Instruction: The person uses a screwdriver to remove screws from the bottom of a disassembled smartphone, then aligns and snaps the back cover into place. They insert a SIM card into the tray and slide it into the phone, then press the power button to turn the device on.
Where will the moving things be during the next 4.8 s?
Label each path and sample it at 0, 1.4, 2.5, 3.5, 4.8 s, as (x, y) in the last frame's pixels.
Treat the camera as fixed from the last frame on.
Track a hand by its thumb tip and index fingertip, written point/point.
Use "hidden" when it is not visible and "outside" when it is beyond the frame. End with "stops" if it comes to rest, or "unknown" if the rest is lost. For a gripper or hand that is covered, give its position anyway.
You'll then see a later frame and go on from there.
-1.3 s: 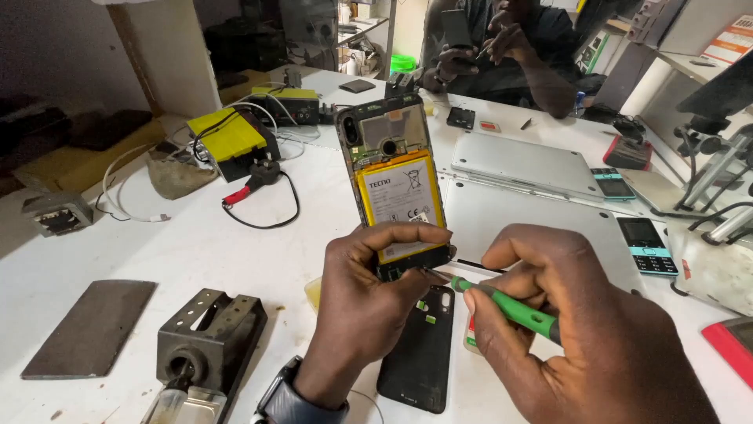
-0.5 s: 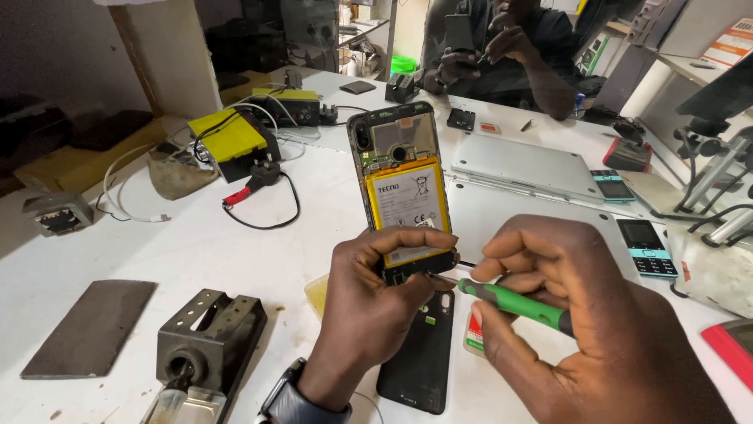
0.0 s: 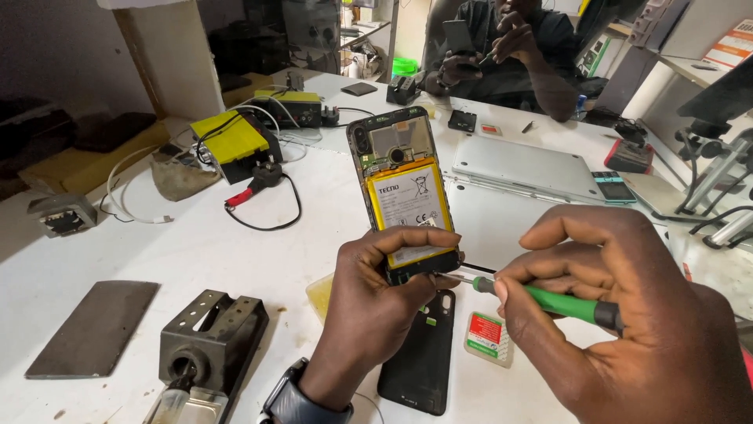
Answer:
green-handled screwdriver: (537, 298) (530, 306) (526, 306) (576, 285) hidden
left hand: (439, 282)/(457, 246) (451, 281)/(458, 247) (447, 279)/(458, 245) (447, 245)/(458, 250) (329, 212)/(455, 233)
right hand: (506, 286)/(534, 240) (520, 311)/(508, 289) (516, 316)/(506, 292) (553, 284)/(547, 273) unknown

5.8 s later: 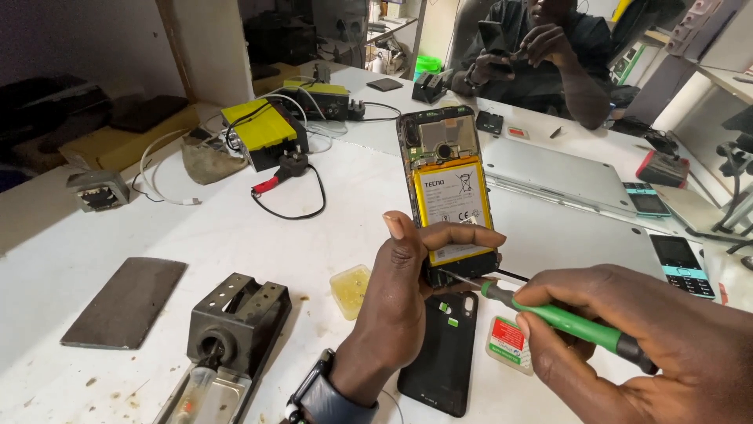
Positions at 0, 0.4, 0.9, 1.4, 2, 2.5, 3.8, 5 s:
opened smartphone with yellow-edged battery: (449, 194) (458, 200) (451, 204) (448, 205) (453, 212) (455, 218) (439, 210) (457, 211)
green-handled screwdriver: (553, 314) (532, 327) (530, 324) (525, 318) (509, 324) (513, 327) (538, 392) (654, 277)
left hand: (390, 219)/(499, 240) (406, 241)/(508, 250) (395, 231)/(502, 247) (391, 228)/(497, 245) (391, 223)/(499, 247) (399, 227)/(500, 250) (405, 216)/(487, 241) (491, 258)/(494, 270)
right hand: (531, 309)/(520, 300) (513, 323)/(512, 309) (507, 318)/(517, 263) (493, 329)/(512, 267) (492, 332)/(496, 275) (498, 332)/(502, 288) (518, 403)/(526, 398) (617, 265)/(648, 255)

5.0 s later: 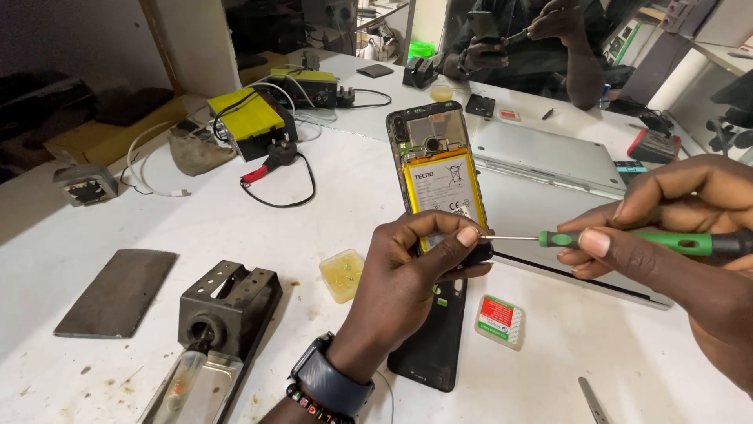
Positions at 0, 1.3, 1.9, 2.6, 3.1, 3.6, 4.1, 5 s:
opened smartphone with yellow-edged battery: (439, 186) (436, 187) (434, 190) (429, 190) (425, 191) (421, 190) (419, 189) (418, 179)
green-handled screwdriver: (629, 241) (630, 242) (620, 240) (606, 236) (598, 243) (593, 243) (591, 242) (558, 273)
left hand: (473, 230)/(477, 243) (469, 226)/(475, 238) (461, 221)/(471, 231) (453, 218)/(462, 226) (449, 216)/(459, 226) (445, 213)/(456, 223) (443, 211)/(455, 220) (381, 194)/(472, 221)
right hand: (595, 231)/(625, 220) (592, 233)/(625, 226) (582, 233)/(618, 226) (572, 236)/(608, 228) (560, 246)/(599, 231) (554, 244)/(597, 235) (553, 240)/(595, 235) (522, 268)/(543, 266)

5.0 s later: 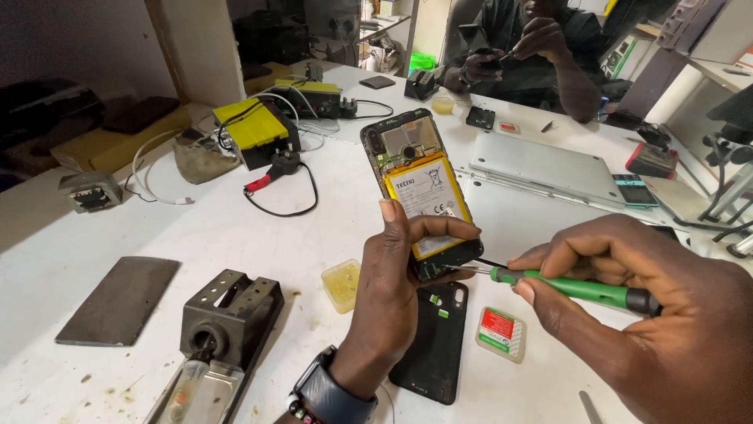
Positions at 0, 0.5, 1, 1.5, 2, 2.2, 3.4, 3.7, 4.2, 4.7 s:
opened smartphone with yellow-edged battery: (421, 192) (424, 191) (420, 194) (426, 196) (416, 194) (431, 205) (429, 212) (430, 211) (427, 212) (421, 207)
green-handled screwdriver: (559, 286) (553, 284) (511, 300) (517, 300) (505, 307) (495, 309) (501, 306) (497, 300) (498, 298) (571, 261)
left hand: (386, 206)/(474, 233) (396, 209)/(481, 235) (388, 211)/(475, 236) (391, 208)/(478, 241) (383, 204)/(471, 235) (399, 211)/(477, 243) (393, 208)/(475, 247) (391, 208)/(477, 247) (388, 208)/(475, 242) (427, 261)/(464, 247)
right hand: (523, 281)/(544, 279) (519, 288)/(535, 274) (492, 307)/(504, 250) (486, 307)/(505, 236) (484, 311)/(491, 238) (482, 318)/(485, 231) (496, 326)/(490, 279) (494, 319)/(512, 282) (488, 318)/(515, 287) (553, 270)/(552, 260)

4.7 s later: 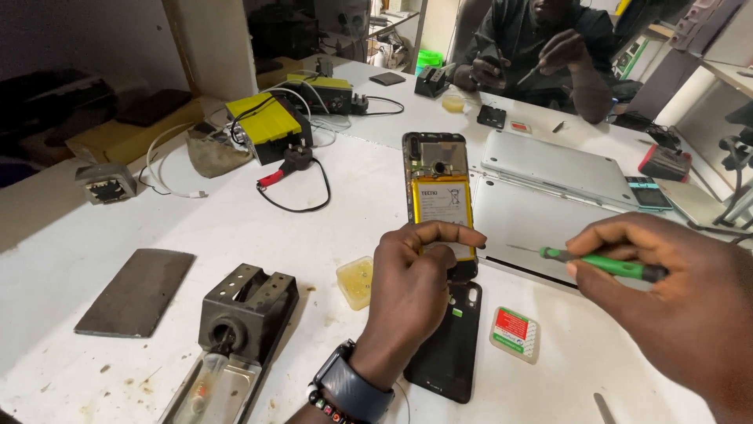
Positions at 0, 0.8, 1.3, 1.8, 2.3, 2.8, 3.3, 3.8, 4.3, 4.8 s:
opened smartphone with yellow-edged battery: (440, 205) (507, 233) (512, 234) (515, 241) (505, 247) (393, 200) (403, 212) (415, 231) (418, 230) (424, 236)
green-handled screwdriver: (594, 261) (543, 319) stops
black phone back cover: (448, 344) (448, 344) (448, 344) (448, 344) (448, 344) (441, 331) (433, 345) (428, 353) (428, 346) (428, 346)
left hand: (446, 258)/(483, 245) (487, 292)/(515, 291) (492, 238)/(469, 215) (504, 240)/(524, 232) (496, 236)/(514, 230) (374, 182)/(397, 186) (387, 192)/(407, 205) (402, 208)/(411, 225) (404, 207)/(417, 224) (410, 211)/(416, 236)
right hand: (572, 270)/(571, 260) (523, 243)/(500, 232) (532, 246)/(509, 230) (530, 251)/(501, 232) (516, 253)/(484, 239) (462, 289)/(457, 286) (450, 305)/(435, 287) (448, 307)/(460, 315) (455, 315)/(438, 292) (456, 312)/(439, 297)

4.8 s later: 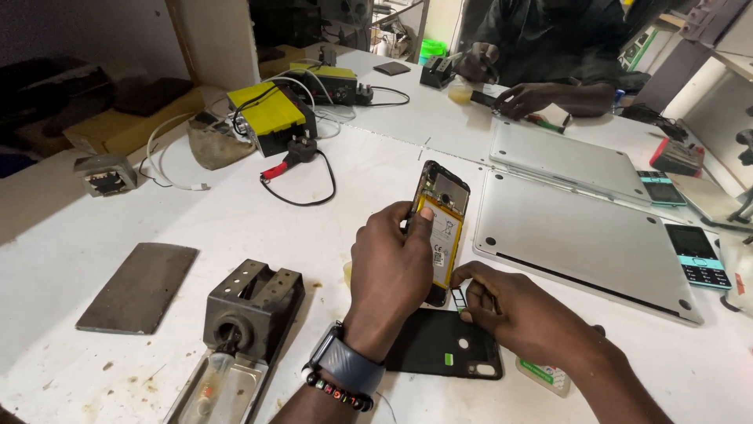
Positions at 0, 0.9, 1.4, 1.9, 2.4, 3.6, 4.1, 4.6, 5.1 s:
opened smartphone with yellow-edged battery: (438, 233) (434, 231) (433, 229) (429, 217) (423, 206) (494, 227) (511, 240) (527, 250) (518, 232)
black phone back cover: (442, 344) (442, 344) (423, 346) (437, 346) (442, 346) (543, 318) (550, 316) (567, 305) (546, 282)
left hand: (424, 208)/(429, 234) (420, 206)/(429, 227) (417, 204)/(428, 225) (410, 194)/(427, 202) (406, 186)/(428, 190) (470, 211)/(490, 206) (487, 214)/(523, 206) (507, 222)/(550, 210) (572, 301)/(559, 207)
right hand: (468, 311)/(451, 295) (470, 302)/(464, 310) (449, 355)/(463, 361) (477, 328)/(477, 307) (503, 362)/(451, 332) (560, 271)/(560, 242) (547, 258)/(543, 227) (595, 220)/(575, 218) (584, 194)/(573, 192)

